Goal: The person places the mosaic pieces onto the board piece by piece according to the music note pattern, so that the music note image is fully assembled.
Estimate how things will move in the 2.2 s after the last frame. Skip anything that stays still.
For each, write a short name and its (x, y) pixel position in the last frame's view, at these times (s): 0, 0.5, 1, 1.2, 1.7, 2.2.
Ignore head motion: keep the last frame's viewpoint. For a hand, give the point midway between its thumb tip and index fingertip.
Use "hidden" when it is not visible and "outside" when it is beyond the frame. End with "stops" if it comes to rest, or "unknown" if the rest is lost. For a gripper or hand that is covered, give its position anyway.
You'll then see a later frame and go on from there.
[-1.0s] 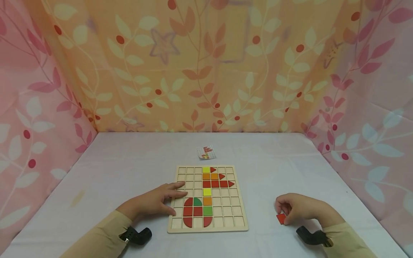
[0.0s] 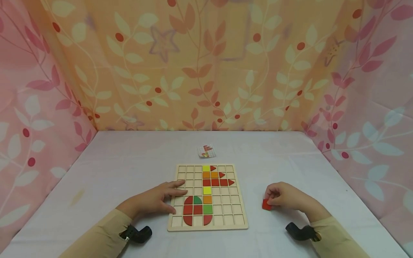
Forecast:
red square mosaic tile: (267, 205) (231, 201) (201, 215) (198, 218) (199, 221) hidden
right hand: (266, 203) (231, 200) (201, 214) (198, 217) (197, 220) unknown

